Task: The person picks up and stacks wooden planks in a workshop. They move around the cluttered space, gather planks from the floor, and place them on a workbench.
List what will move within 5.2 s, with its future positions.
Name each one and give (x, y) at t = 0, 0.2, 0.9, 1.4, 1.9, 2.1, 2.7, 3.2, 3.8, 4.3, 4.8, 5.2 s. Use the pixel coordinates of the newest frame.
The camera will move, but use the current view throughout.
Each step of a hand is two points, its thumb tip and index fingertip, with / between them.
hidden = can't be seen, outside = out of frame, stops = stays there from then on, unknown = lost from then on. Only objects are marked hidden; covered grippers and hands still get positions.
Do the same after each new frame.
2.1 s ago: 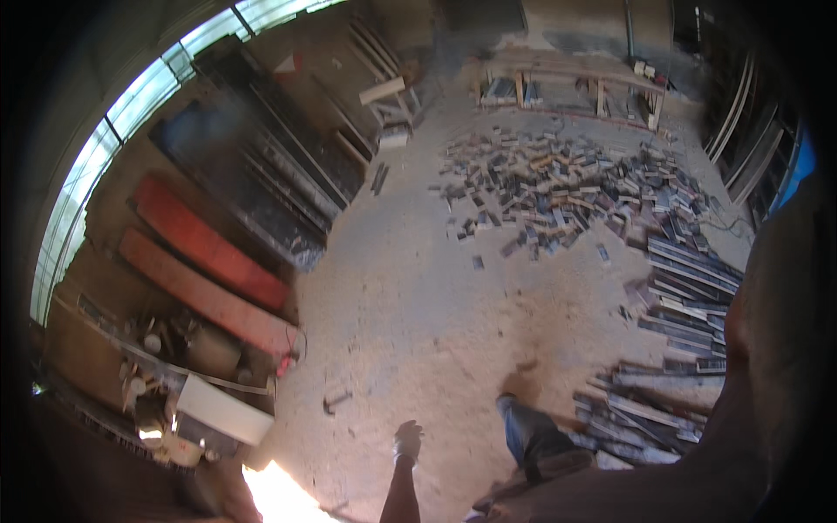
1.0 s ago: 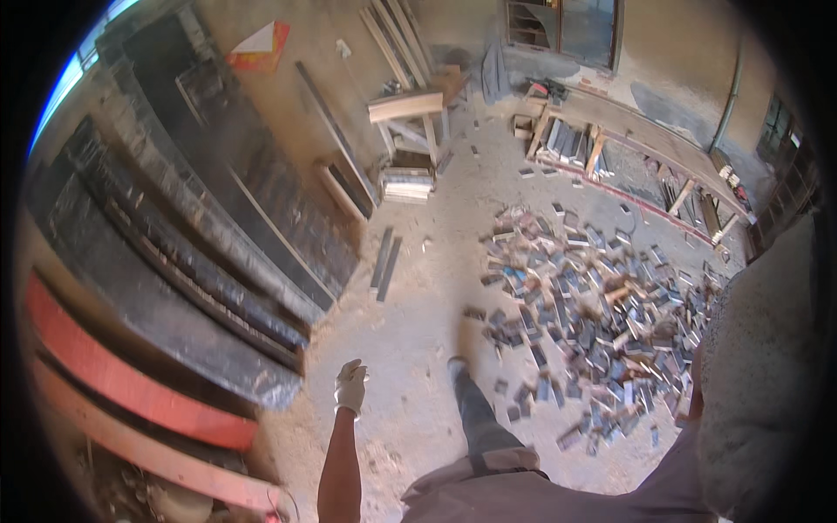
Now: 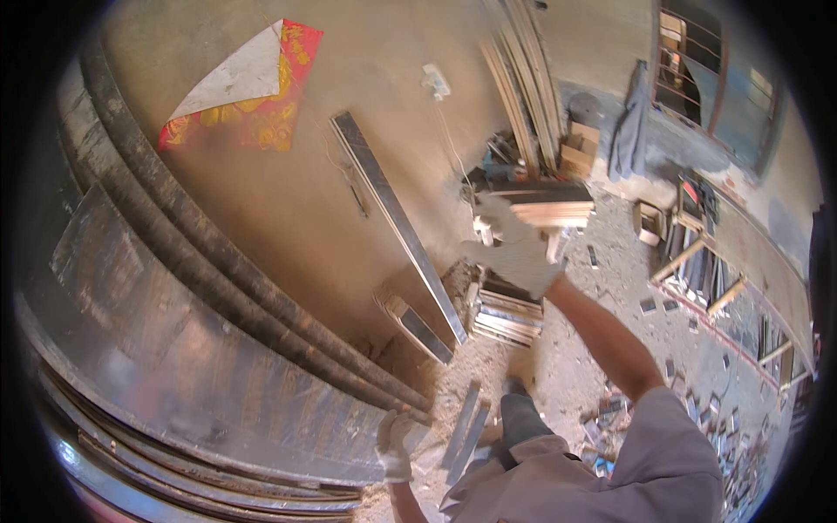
dark plank with printed lettering: (396, 220) (396, 220) (420, 197) (404, 213) (393, 239) (420, 205) (434, 185) (390, 186) (402, 176) (400, 192) stops
scuffed black plank: hidden hidden (378, 182) (378, 182) (378, 182) (378, 182) (378, 182) (378, 182) (378, 182) (378, 182) (380, 209) (406, 190)
left hand: (395, 433)/(395, 424) (396, 427)/(391, 421) (456, 411)/(452, 413) (466, 393)/(459, 398) (479, 388)/(472, 394) (500, 403)/(493, 410) (515, 413)/(510, 422) (511, 439)/(506, 445) (490, 420)/(485, 428) (499, 418)/(493, 427) (497, 407)/(491, 415) (517, 399)/(512, 409)
right hand: (459, 252)/(479, 199) (392, 228)/(416, 188) (406, 200)/(418, 186) (379, 191)/(396, 174) (372, 219)/(381, 204) (404, 209)/(397, 198) (415, 181)/(404, 167) (388, 212)/(397, 198) (393, 194)/(408, 181) (384, 196)/(398, 175) (376, 237)/(388, 220) (417, 209)/(416, 210)

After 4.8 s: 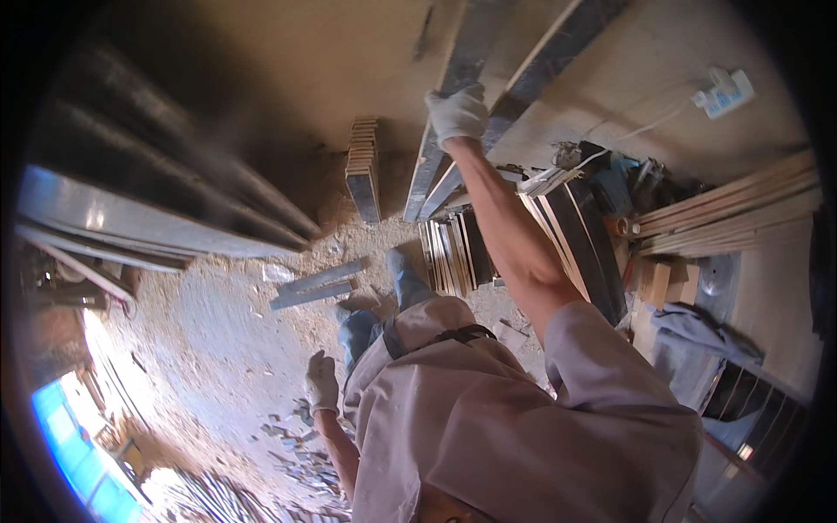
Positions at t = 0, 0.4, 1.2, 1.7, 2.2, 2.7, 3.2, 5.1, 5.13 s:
dark plank with printed lettering: (517, 98) (517, 98) (517, 98) (517, 98) (517, 98) (539, 72) (508, 125) (383, 126) (390, 128)
scuffed black plank: (451, 94) (503, 139) (486, 153) (407, 253) (389, 283) (387, 134) (192, 375) (191, 451) (195, 453)
left hand: (327, 361)/(320, 354) (342, 377)/(336, 371) (333, 343)/(324, 333) (381, 280)/(363, 256) (390, 292)/(382, 293) (279, 348)/(283, 350) (268, 424)/(273, 419) (255, 439)/(258, 442) (254, 439)/(259, 442)
right hand: (426, 96)/(468, 94) (503, 140)/(502, 138) (562, 118)/(530, 142) (590, 156)/(586, 194) (568, 158)/(554, 174) (496, 83)/(546, 89) (516, 107)/(510, 90) (365, 132)/(411, 126) (374, 128)/(430, 126)

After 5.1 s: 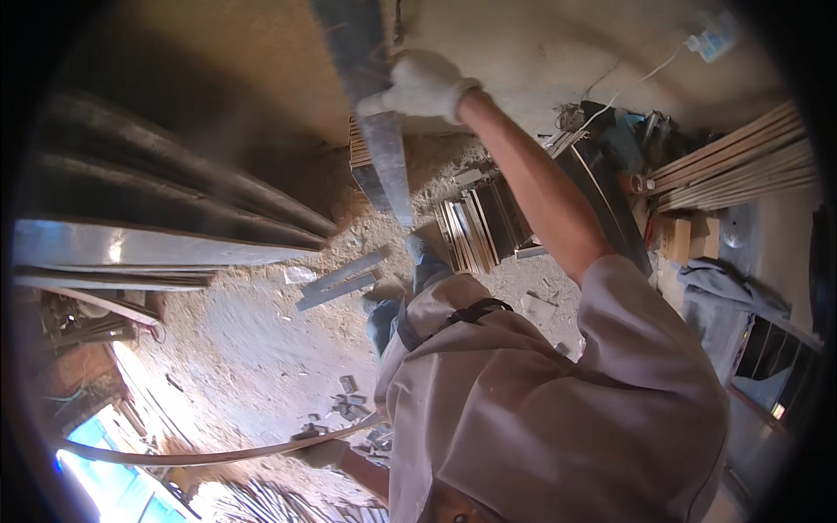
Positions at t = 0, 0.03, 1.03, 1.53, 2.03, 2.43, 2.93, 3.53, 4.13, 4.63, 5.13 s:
dark plank with printed lettering: (377, 111) (385, 112) (438, 32) (435, 52) (435, 52) (435, 52) (435, 52) (435, 52) hidden hidden hidden
scuffed black plank: (229, 455) (233, 457) (172, 215) (464, 103) (498, 92) (482, 32) (459, 24) (477, 59) hidden hidden hidden
left hand: (291, 436)/(295, 439) (289, 437)/(295, 439) (258, 300)/(277, 285) (383, 201)/(386, 204) (331, 344)/(329, 344) (350, 360)/(349, 363) (349, 353)/(350, 356) (359, 379)/(361, 380) (370, 413)/(379, 409) (349, 452)/(349, 447) (303, 456)/(306, 452)
right hand: (359, 119)/(406, 107) (369, 114)/(425, 104) (436, 54)/(456, 44) unknown

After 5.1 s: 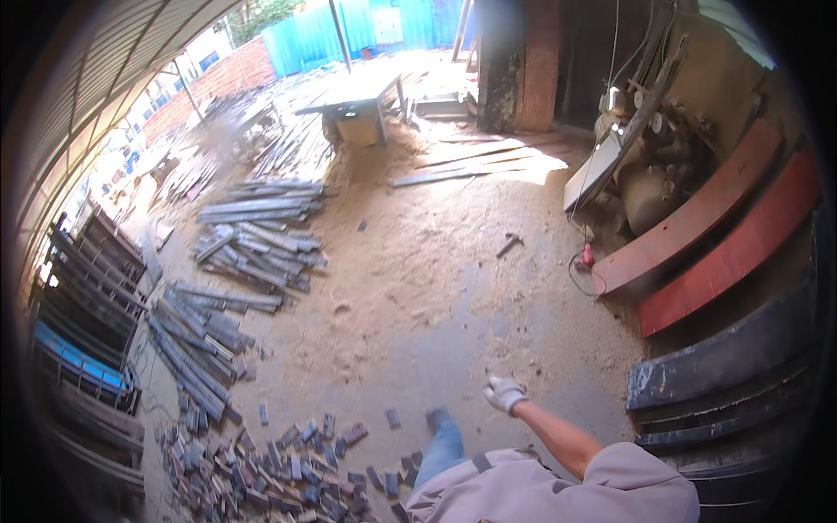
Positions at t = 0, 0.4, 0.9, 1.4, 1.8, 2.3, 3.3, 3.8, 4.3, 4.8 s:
left hand: (416, 501)/(420, 505) (309, 319)/(312, 318) (321, 324)/(324, 328) (255, 200)/(256, 200) (257, 224)/(259, 226) (225, 166)/(226, 168) (261, 146)/(262, 148) (286, 172)/(282, 176) (288, 180)/(288, 179) (289, 169)/(289, 162)
right hand: (482, 388)/(486, 385) (529, 390)/(531, 395) (352, 190)/(353, 193) (368, 215)/(375, 218) (293, 143)/(295, 145) (282, 152)/(283, 154) (283, 136)/(285, 139) (296, 167)/(303, 168) (297, 170)/(304, 172) (295, 163)/(297, 164)

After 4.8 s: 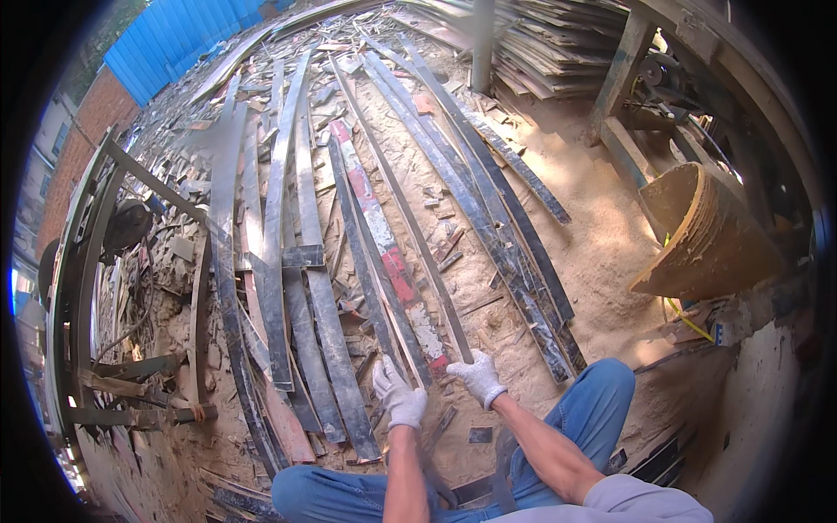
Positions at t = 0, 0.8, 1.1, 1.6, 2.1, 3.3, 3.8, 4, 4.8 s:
long grey wood strip: (382, 275) (395, 234) (390, 241) (381, 228) (392, 236) (387, 232) (388, 227) (386, 230) (386, 237)
long narrow dark wood strip: (403, 216) (400, 213) (395, 228) (388, 222) (402, 234) (402, 229) (405, 223) (401, 226) (400, 235)
long blue-grey wood strip: (476, 216) (479, 189) (447, 224) (407, 234) (411, 236) (409, 235) (411, 229) (408, 232) (404, 238)
short scuffed black plank: hidden (557, 329) (557, 329) (557, 329) (557, 329) (487, 375) (484, 368) (480, 356) (524, 297)
left hand: (407, 382)/(383, 357) (450, 374)/(425, 349) (454, 376)/(433, 360) (445, 375)/(466, 375) (463, 392)/(458, 389) (458, 393)/(471, 395) (462, 393)/(470, 396) (469, 397)/(470, 399) (467, 402)/(465, 400)
right hand: (447, 367)/(453, 363) (536, 327)/(555, 309) (476, 349)/(484, 342) (434, 356)/(454, 351) (488, 322)/(522, 304) (460, 354)/(466, 352) (457, 345)/(478, 338) (458, 340)/(482, 333) (513, 295)/(540, 282)

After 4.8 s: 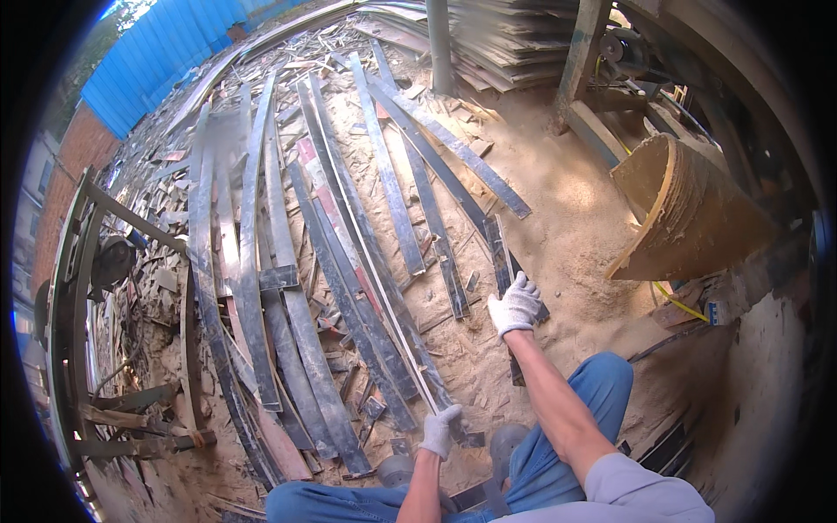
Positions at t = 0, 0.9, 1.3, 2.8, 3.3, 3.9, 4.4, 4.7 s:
long grey wood strip: (357, 248) (356, 233) (383, 240) (383, 240) (383, 240) (383, 240) (383, 240) hidden
long narrow dark wood strip: (362, 246) (352, 224) (395, 220) (395, 220) hidden hidden hidden hidden
long blue-grey wood strip: (373, 248) (365, 233) (399, 231) (399, 231) hidden hidden hidden hidden
short scuffed black plank: (506, 294) (491, 311) stops
speckled blue-grey wood strip: (386, 170) (387, 174) (386, 207) (378, 230) (342, 229) (356, 222) (359, 232) (372, 230)
shorter blue-grey wood strip: (464, 154) (464, 154) (464, 154) (391, 227) (366, 231) (363, 227) (366, 239) (379, 237)
black strip with red-and-white face: (460, 196) (460, 196) (460, 196) (457, 197) (398, 220) stops
long dark grey wood strip: (426, 196) (426, 196) (426, 196) (426, 196) (426, 196) (407, 179) (410, 179) (424, 168)
left hand: (457, 407)/(456, 404) (460, 398)/(445, 400) (426, 327)/(440, 332) (391, 407)/(410, 398) (309, 382)/(359, 342) (419, 375)/(426, 371) (426, 369)/(426, 377) (435, 359)/(439, 376)
right hand: (494, 294)/(521, 278) (417, 269)/(424, 262) (437, 290)/(441, 277) (483, 285)/(495, 280) (454, 297)/(471, 291) (442, 270)/(438, 286) (439, 278)/(428, 296) (436, 304)/(443, 296)

